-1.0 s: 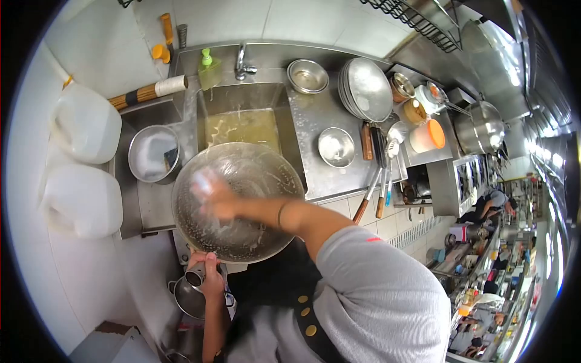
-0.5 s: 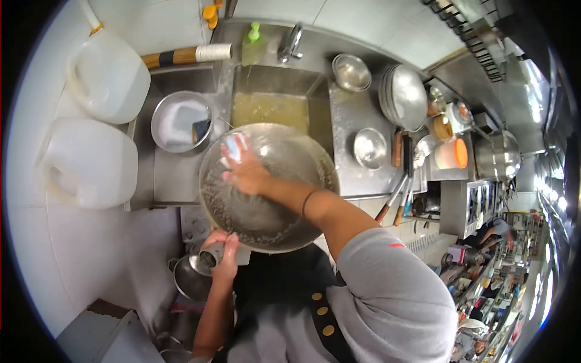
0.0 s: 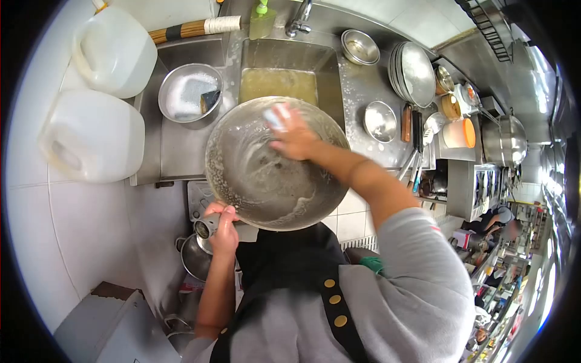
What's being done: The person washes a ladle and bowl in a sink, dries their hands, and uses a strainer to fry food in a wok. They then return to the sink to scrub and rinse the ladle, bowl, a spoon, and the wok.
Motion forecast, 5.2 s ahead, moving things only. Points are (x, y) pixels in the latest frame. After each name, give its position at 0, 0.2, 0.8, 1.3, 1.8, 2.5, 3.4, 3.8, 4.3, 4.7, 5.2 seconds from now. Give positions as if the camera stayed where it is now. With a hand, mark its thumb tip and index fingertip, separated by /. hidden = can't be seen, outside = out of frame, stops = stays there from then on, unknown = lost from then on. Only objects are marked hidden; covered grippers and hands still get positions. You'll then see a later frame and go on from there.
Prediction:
large steel wok: (277, 163) (279, 163) (280, 156) (280, 158) (301, 151) (404, 108) (400, 95) stops
white and blue scrubbing cloth: (276, 116) (226, 179) (240, 193) (243, 106) hidden hidden hidden hidden hidden hidden hidden
stack of silver frying pans: (413, 74) (413, 74) (413, 74) (413, 74) (412, 75) (443, 72) (414, 80) stops
left hand: (233, 208)/(227, 215) (228, 207)/(224, 214) (231, 202)/(227, 207) (238, 221)/(233, 217) (257, 222)/(261, 213) (427, 141)/(415, 140) (418, 136)/(411, 123) (423, 147)/(421, 136) (469, 217)/(473, 210) (463, 180)/(466, 173) (306, 23)/(300, 29)
right hand: (275, 151)/(269, 128) (235, 205)/(227, 176) (250, 218)/(231, 191) (273, 149)/(252, 112) (412, 116)/(412, 118) (450, 112)/(445, 113) (417, 112)/(410, 117) (444, 175)/(440, 166) (422, 267)/(424, 262) (398, 266)/(399, 264) (449, 250)/(455, 247)

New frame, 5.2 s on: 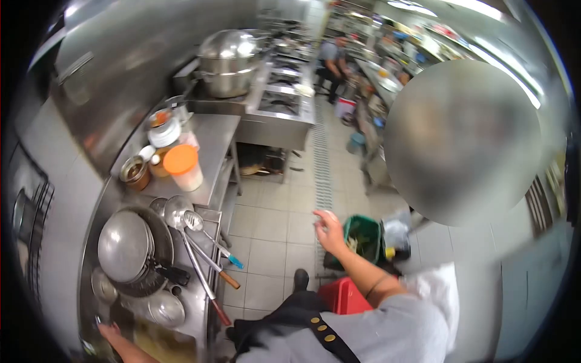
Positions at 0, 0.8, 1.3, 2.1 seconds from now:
left hand: (95, 317)/(101, 318) (99, 306)/(102, 311) (108, 351)/(105, 345) (104, 347)/(104, 336)
right hand: (317, 226)/(315, 215) (157, 332)/(148, 328) (106, 349)/(105, 349) (102, 351)/(102, 342)

